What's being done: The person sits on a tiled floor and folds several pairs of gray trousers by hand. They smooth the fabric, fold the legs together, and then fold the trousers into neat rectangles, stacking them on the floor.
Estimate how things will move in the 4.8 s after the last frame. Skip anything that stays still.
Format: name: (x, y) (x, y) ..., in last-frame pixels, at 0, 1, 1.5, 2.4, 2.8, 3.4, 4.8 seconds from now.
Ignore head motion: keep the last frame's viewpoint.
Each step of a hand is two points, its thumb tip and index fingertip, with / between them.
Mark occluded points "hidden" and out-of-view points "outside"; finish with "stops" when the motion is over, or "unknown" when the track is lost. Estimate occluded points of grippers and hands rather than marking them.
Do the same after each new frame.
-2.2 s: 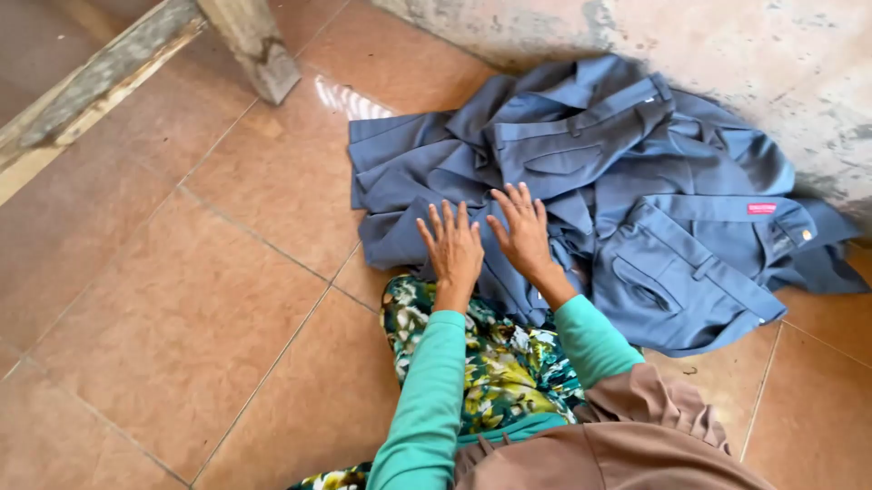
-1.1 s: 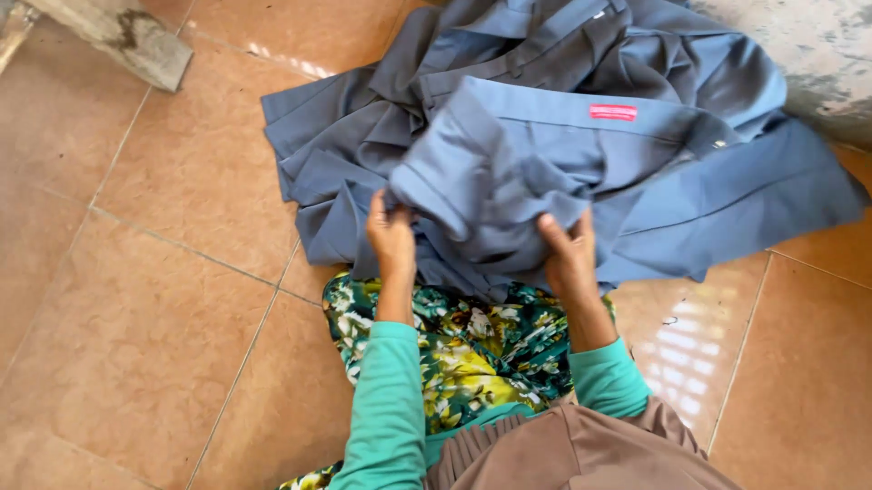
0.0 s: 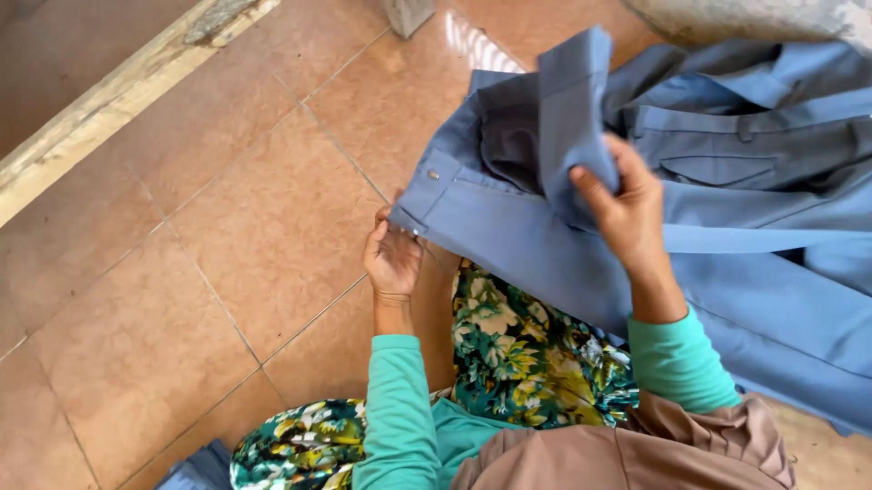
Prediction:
gray-blue trousers: (613, 252) (556, 263) (494, 243) (334, 279) (290, 314) (272, 305) (195, 342)
left hand: (381, 223)/(386, 211) (414, 264)/(433, 260) (328, 236)/(328, 242) (170, 416)/(139, 464) (280, 353)/(329, 379) (183, 395)/(211, 384) (219, 372)/(218, 371)
right hand: (574, 169)/(592, 140) (437, 294)/(425, 285) (423, 297)/(436, 273) (335, 325)/(334, 323) (330, 350)/(338, 352) (367, 321)/(350, 311) (329, 233)/(329, 187)

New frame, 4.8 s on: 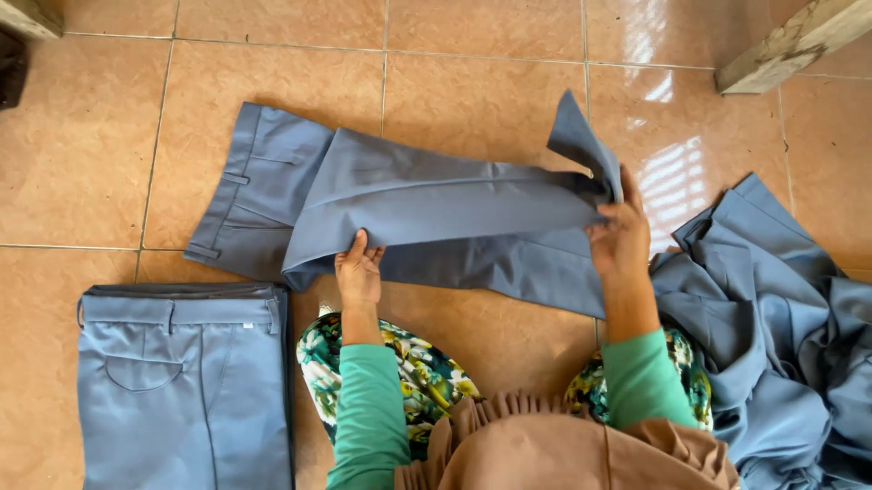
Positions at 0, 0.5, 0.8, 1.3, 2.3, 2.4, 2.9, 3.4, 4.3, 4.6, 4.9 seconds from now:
gray-blue trousers: (422, 204) (429, 222) (445, 225) (430, 218) (453, 226) (473, 232) (493, 240) (462, 230) (505, 254) (488, 251) (481, 254)
left hand: (364, 229)/(360, 227) (364, 248)/(351, 258) (360, 246)/(350, 256) (350, 241)/(344, 246) (468, 250)/(470, 236) (511, 261)/(506, 244) (561, 255)/(571, 255) (462, 269)/(450, 244) (477, 248)/(491, 249) (424, 261)/(412, 256) (416, 287)/(378, 268)
right hand: (598, 209)/(621, 166) (583, 288)/(575, 260) (640, 264)/(644, 270) (624, 285)/(635, 294) (644, 266)/(662, 246) (698, 256)/(705, 238) (619, 228)/(633, 194) (611, 281)/(635, 263) (538, 251)/(555, 214) (510, 278)/(519, 255) (501, 349)/(516, 295)

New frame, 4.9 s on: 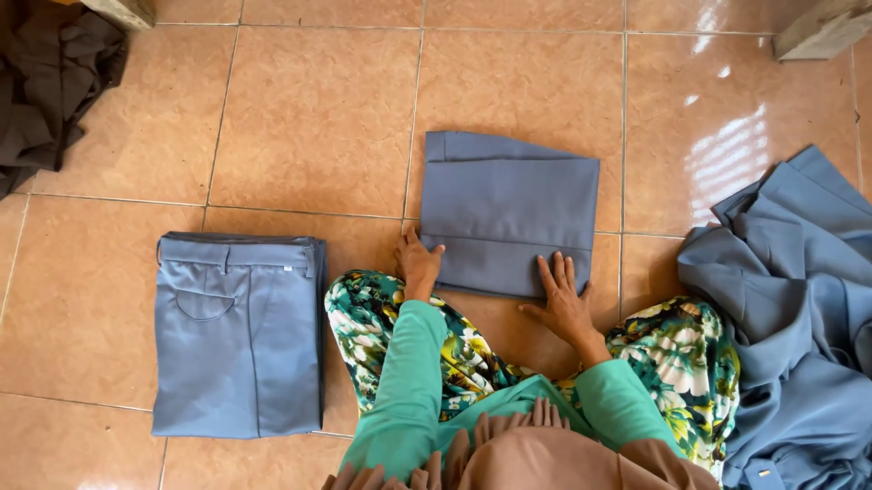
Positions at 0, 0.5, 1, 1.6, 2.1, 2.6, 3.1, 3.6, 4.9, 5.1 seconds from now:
gray-blue trousers: (508, 218) (524, 230) (529, 164) (566, 171) (516, 228) (230, 266) (145, 375) (398, 309) stops
left hand: (443, 247)/(409, 228) (477, 238)/(451, 249) (552, 121)/(519, 87) (535, 222)/(506, 228) (485, 266)/(478, 251) (244, 328)/(234, 305) (258, 422)/(244, 413) (232, 410)/(181, 428) (674, 271)/(673, 232) (820, 352)/(843, 317)
right hand: (522, 309)/(540, 257) (540, 299)/(552, 250) (559, 247)/(562, 231) (552, 254)/(559, 245) (610, 210)/(628, 228) (356, 140)/(374, 99) (295, 284)/(302, 251) (332, 259)/(329, 231) (681, 278)/(727, 256) (810, 360)/outside

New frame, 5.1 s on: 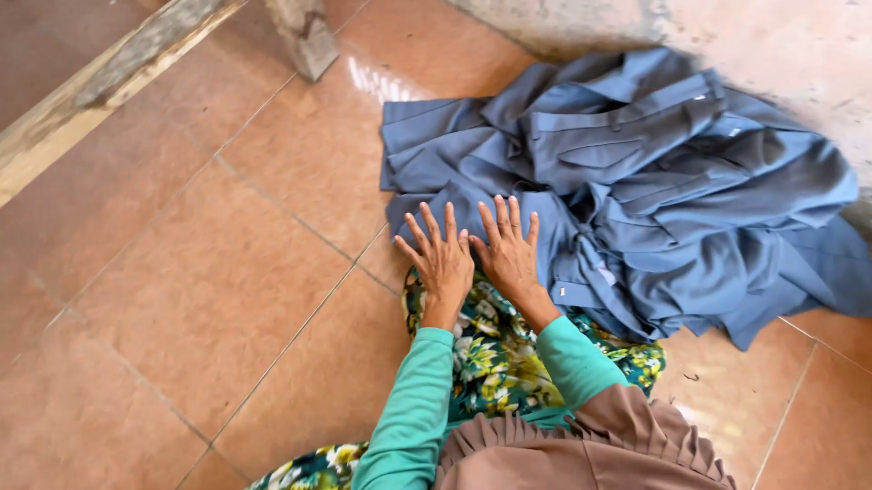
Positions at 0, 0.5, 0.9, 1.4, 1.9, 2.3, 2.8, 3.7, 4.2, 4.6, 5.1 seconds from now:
gray-blue trousers: (620, 136) (620, 136) (599, 138) (503, 152) (496, 156) (489, 156) (447, 180) (442, 191) (425, 196) (427, 202) (368, 243)
left hand: (464, 233)/(447, 206) (589, 224)/(591, 191) (544, 184)/(539, 163) (387, 170)/(372, 146) (512, 196)/(484, 180) (432, 211)/(431, 187) (364, 309)/(340, 318) (348, 320)/(364, 318) (333, 321)/(353, 314) (322, 307)/(329, 316) (221, 389)/(229, 395)
right hand: (470, 240)/(480, 205) (637, 164)/(666, 144) (579, 181)/(623, 157) (519, 254)/(506, 236) (556, 151)/(522, 148) (514, 129)/(508, 118) (402, 253)/(384, 218) (366, 286)/(344, 246) (332, 267)/(315, 267) (367, 330)/(345, 312) (335, 346)/(297, 353)

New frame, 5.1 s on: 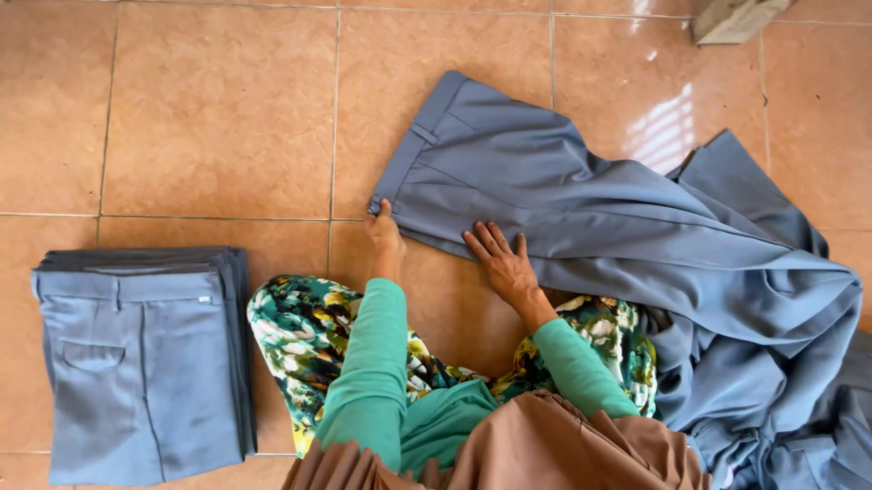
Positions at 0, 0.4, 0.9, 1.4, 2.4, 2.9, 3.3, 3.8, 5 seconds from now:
gray-blue trousers: (599, 218) (548, 201) (542, 219) (452, 208) (438, 207) (385, 220) (383, 199) (383, 204) (373, 208)
left hand: (385, 191)/(378, 197) (342, 210)/(332, 228) (406, 220)/(411, 238) (277, 229)/(294, 247) (376, 229)/(393, 237) (262, 242)/(277, 244) (313, 208)/(339, 212) (255, 218)/(274, 224) (261, 233)/(272, 243)
right hand: (494, 262)/(466, 234) (468, 267)/(445, 235) (466, 260)/(455, 241) (465, 220)/(445, 205) (436, 282)/(427, 265) (468, 284)/(453, 278) (548, 201)/(539, 202) (501, 277)/(497, 281) (541, 274)/(552, 271)

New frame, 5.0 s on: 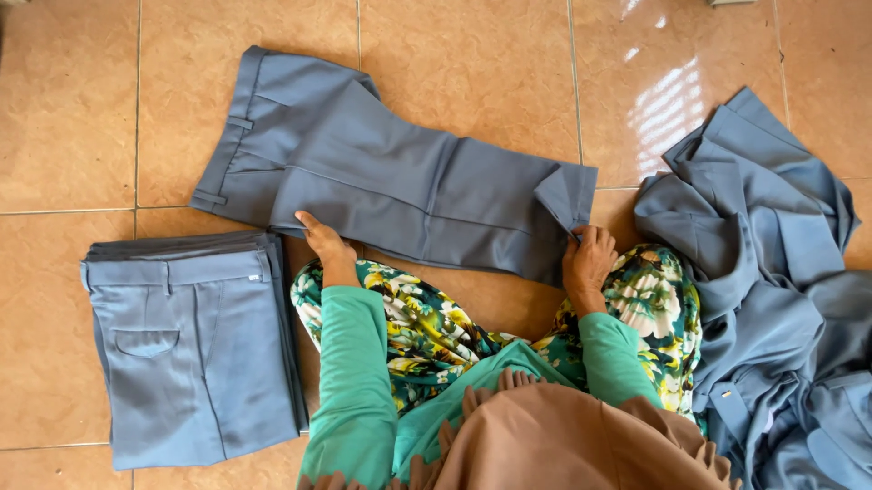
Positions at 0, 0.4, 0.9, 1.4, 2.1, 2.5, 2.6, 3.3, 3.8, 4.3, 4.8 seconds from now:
gray-blue trousers: (402, 184) (422, 184) (412, 183) (451, 179) (455, 148) (419, 176) (418, 175) (423, 172) (423, 174) (479, 179) (506, 175)
left hand: (297, 214)/(304, 226) (290, 213)/(306, 210) (285, 212)/(300, 222) (314, 203)/(321, 212) (232, 155)/(245, 141) (320, 223)/(300, 224) (391, 228)/(390, 222) (406, 235)/(407, 234) (413, 243)/(411, 235) (485, 221)/(477, 202) (585, 206)/(579, 202)
right hand: (567, 238)/(578, 234) (584, 137)/(591, 125) (560, 223)/(590, 211) (637, 208)/(659, 206) (627, 170)/(647, 133) (579, 212)/(609, 186) (579, 211)/(606, 193) (576, 209)/(598, 191) (573, 210)/(592, 189) (654, 193)/(644, 165) (669, 167)/(672, 140)

